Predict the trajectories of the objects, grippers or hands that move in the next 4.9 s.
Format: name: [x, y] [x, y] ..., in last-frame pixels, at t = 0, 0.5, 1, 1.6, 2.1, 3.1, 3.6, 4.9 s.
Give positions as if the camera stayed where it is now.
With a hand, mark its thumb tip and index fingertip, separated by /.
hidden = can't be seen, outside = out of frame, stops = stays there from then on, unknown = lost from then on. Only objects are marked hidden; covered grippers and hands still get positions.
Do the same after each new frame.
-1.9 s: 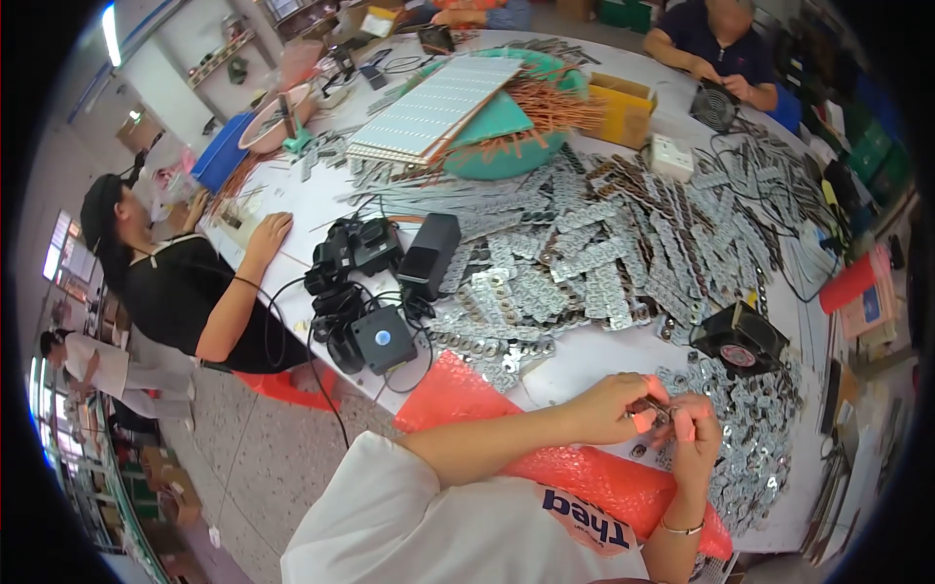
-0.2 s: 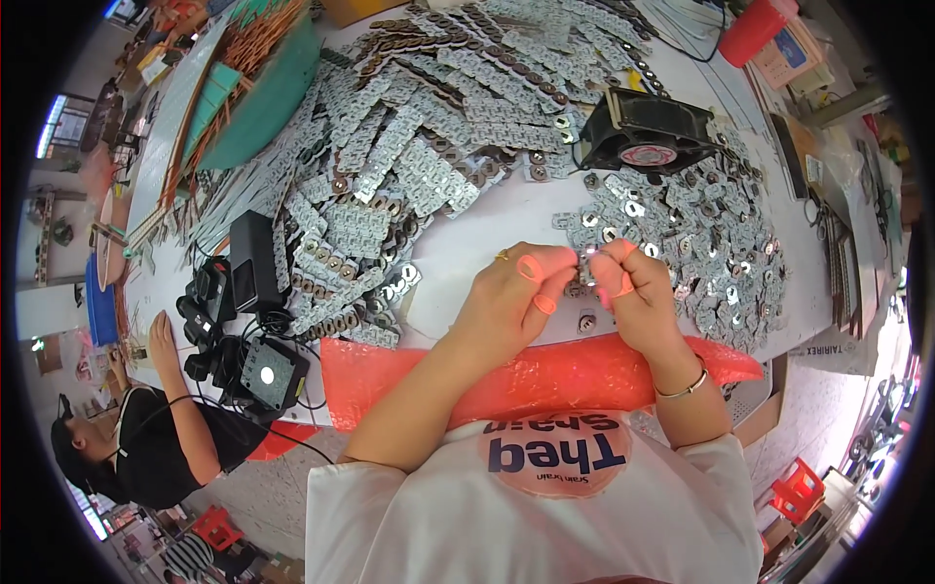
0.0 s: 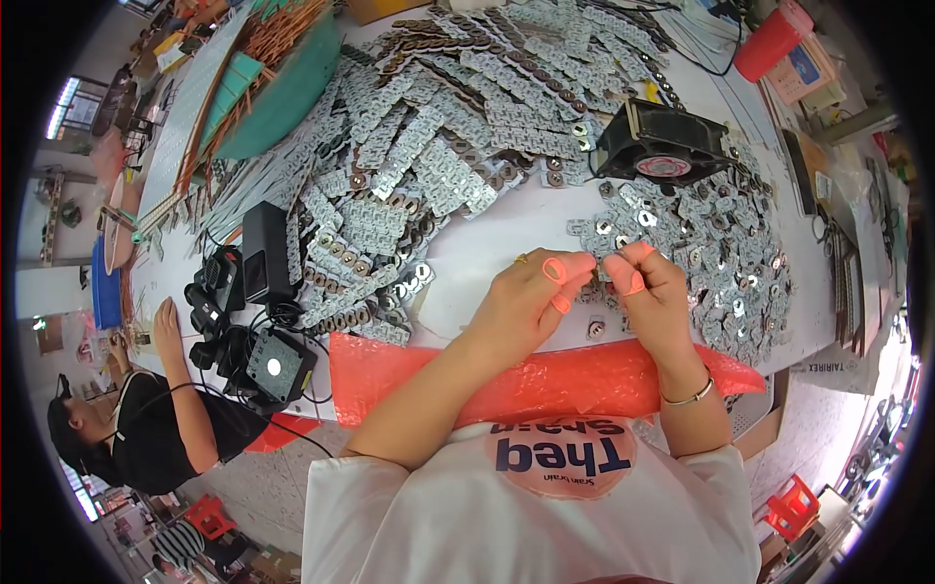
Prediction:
left hand: [574, 285]/[586, 263] [591, 281]/[596, 261] [593, 286]/[589, 267] [589, 299]/[590, 277] [578, 285]/[579, 266] [587, 279]/[595, 260] [597, 293]/[595, 272] [597, 282]/[596, 265]
right hand: [612, 266]/[614, 275] [633, 272]/[633, 286] [625, 282]/[624, 286] [627, 276]/[623, 289] [614, 279]/[615, 295] [624, 274]/[618, 278] [617, 287]/[616, 289] [638, 263]/[633, 268]

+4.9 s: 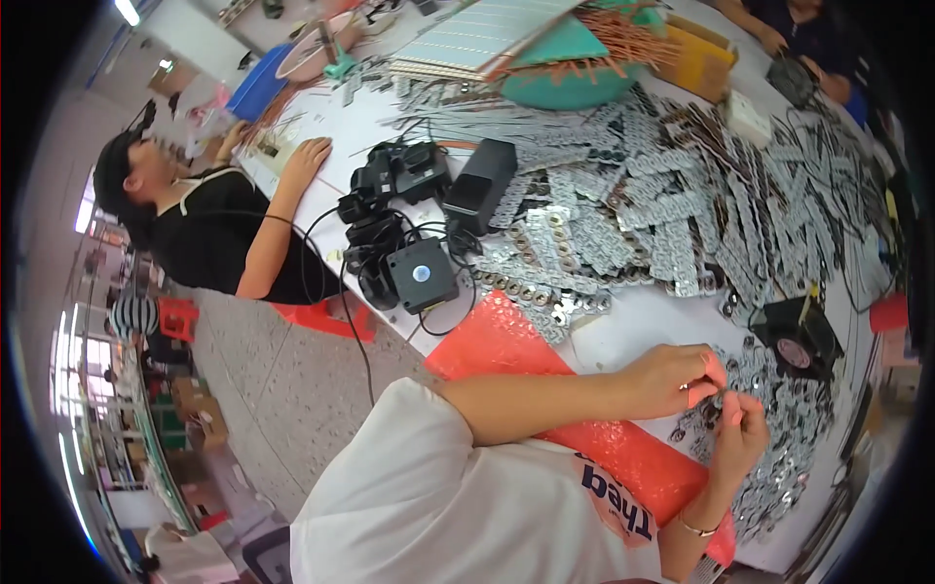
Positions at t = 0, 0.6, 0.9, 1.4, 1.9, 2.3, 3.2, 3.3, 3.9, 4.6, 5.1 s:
strip of small metal plates: [710, 388] [726, 384] [725, 385] [719, 396] [716, 396] [712, 398] [687, 385] hidden hidden hidden hidden
left hand: [708, 393]/[717, 381] [717, 390]/[723, 378] [718, 391]/[722, 380] [713, 402]/[724, 391] [700, 407]/[716, 383] [693, 408]/[706, 384] [696, 362]/[707, 347] [699, 364]/[708, 349] [653, 493]/[669, 494] [649, 461]/[666, 462] [652, 472]/[680, 484]
right hand: [733, 399]/[726, 402] [741, 397]/[732, 402] [735, 396]/[725, 402] [731, 404]/[723, 409] [730, 393]/[716, 401] [727, 395]/[712, 398] [670, 429]/[663, 432] [678, 423]/[670, 428] [807, 403]/[786, 412] [418, 325]/[431, 295] [424, 339]/[434, 324]

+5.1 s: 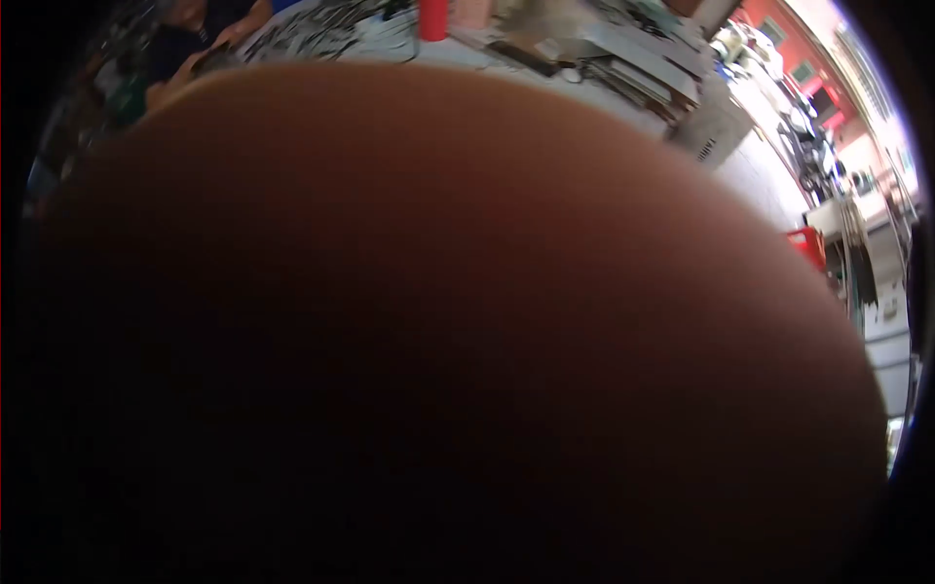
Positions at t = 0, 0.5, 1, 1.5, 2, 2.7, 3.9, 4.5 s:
bunch of metal plate strips: hidden hidden hidden [246, 386] [319, 263] [390, 225] [393, 273] [391, 274]
left hand: [517, 311]/[533, 279] [527, 312]/[525, 292] [501, 335]/[493, 314] [291, 386]/[285, 387] [328, 294]/[305, 289] [385, 252]/[375, 238] [393, 292]/[376, 279] [392, 294]/[375, 280]
right hand: [322, 545]/[312, 532] [336, 504]/[328, 502] [382, 260]/[392, 284] [391, 285]/[410, 297] [391, 228]/[405, 250] [409, 201]/[424, 220] [408, 244]/[416, 251] [402, 257]/[417, 261]

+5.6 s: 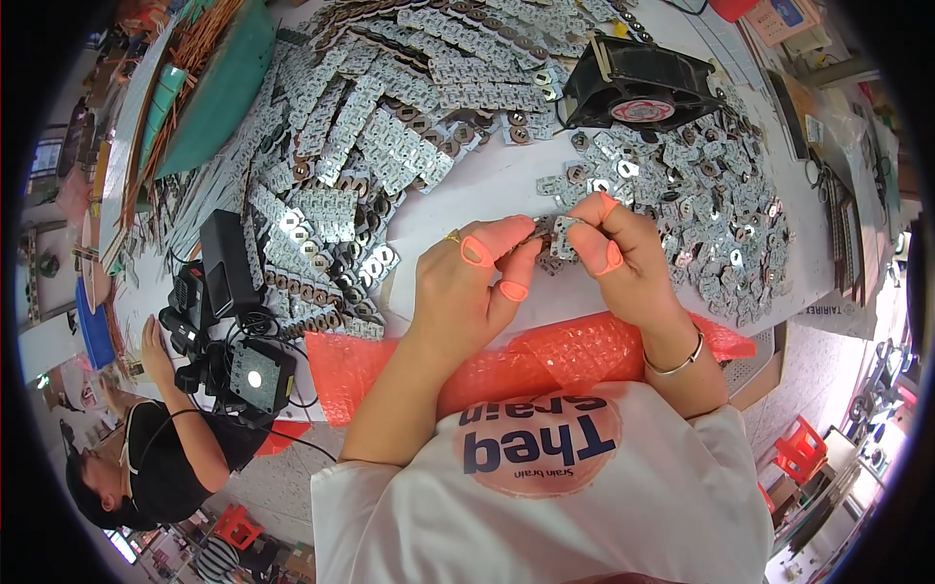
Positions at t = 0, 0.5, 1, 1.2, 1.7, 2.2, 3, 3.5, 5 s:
red bubble wrap sheet: [526, 364] [526, 364] [526, 364] [526, 364] [526, 364] [526, 364] [526, 364] [545, 352] [538, 397]
bunch of metal plate strips: [544, 231] [528, 239] [518, 261] [515, 256] [539, 253] [543, 255] [560, 262] hidden [576, 328]
pile of small metal plates: [701, 212] [701, 212] [701, 212] [701, 212] [701, 212] [701, 212] [701, 212] [713, 219] [726, 196]
left hand: [529, 249]/[522, 229] [546, 254]/[539, 220] [549, 243]/[552, 215] [541, 231]/[546, 205] [556, 234]/[567, 195] [572, 239]/[578, 197] [583, 261]/[585, 217] [599, 276]/[615, 195] [626, 331]/[623, 252]
right hand: [573, 231]/[576, 243] [584, 220]/[584, 233] [589, 209]/[585, 224] [586, 208]/[575, 210] [610, 191]/[603, 195] [643, 191]/[637, 203] [653, 215]/[646, 218] [646, 321]/[642, 315] [668, 355]/[667, 348]

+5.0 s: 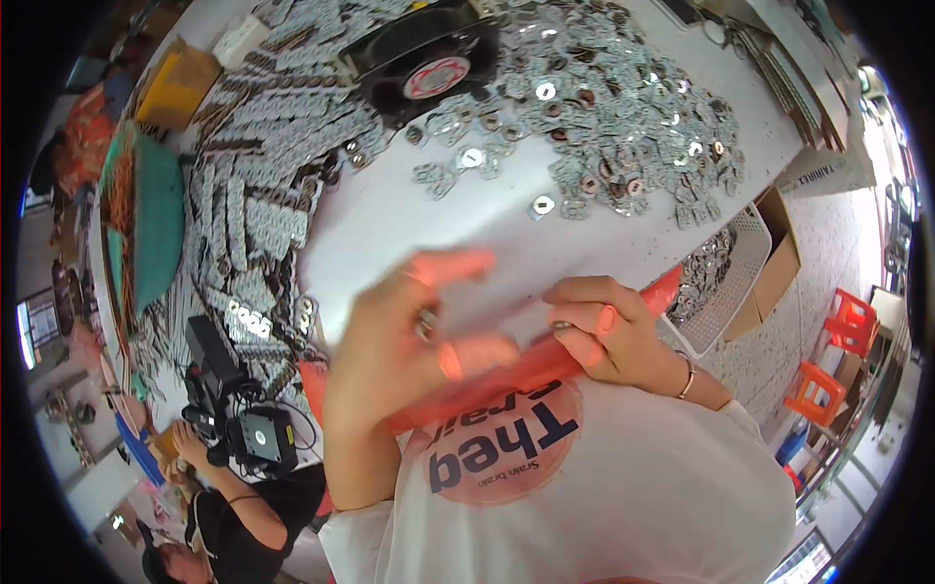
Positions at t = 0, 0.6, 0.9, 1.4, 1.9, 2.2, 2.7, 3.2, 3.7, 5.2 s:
red bubble wrap sheet: [511, 380] [519, 326] [534, 305] [500, 316] stops
bunch of metal plate strips: [427, 318] [488, 381] [510, 351] [411, 240] [413, 207] [415, 200] [421, 184] [450, 191] [471, 184] [428, 217]
left hand: [489, 301]/[450, 226] [483, 378]/[470, 369] [497, 329]/[490, 323] [452, 252]/[418, 220] [427, 225]/[409, 194] [415, 227]/[406, 197] [415, 216]/[413, 205] [442, 205]/[436, 207] [469, 209]/[450, 198] [449, 214]/[425, 188]
right hand: [581, 302]/[578, 294] [496, 282]/[492, 272] [552, 178]/[547, 168] [457, 158]/[444, 170] [452, 195]/[451, 197] [452, 187]/[445, 192] [450, 181]/[442, 188] [476, 173]/[464, 166] [494, 142]/[493, 162] [466, 180]/[466, 185]

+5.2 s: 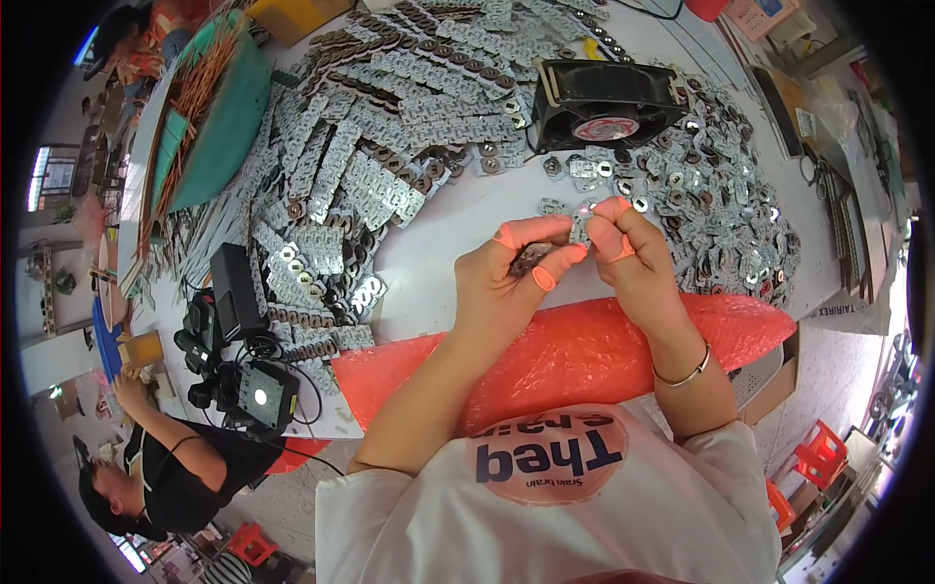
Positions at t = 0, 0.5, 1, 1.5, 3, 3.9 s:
bunch of metal plate strips: [546, 248] [582, 234] [612, 199] [605, 200] [552, 250] [544, 244]
left hand: [569, 254]/[559, 221] [595, 249]/[585, 223] [586, 229]/[588, 188] [591, 223]/[579, 183] [574, 263]/[564, 235] [572, 258]/[556, 218]
right hand: [593, 229]/[589, 232] [624, 216]/[622, 226] [638, 196]/[641, 188] [627, 192]/[622, 198] [602, 230]/[596, 237] [605, 217]/[599, 221]

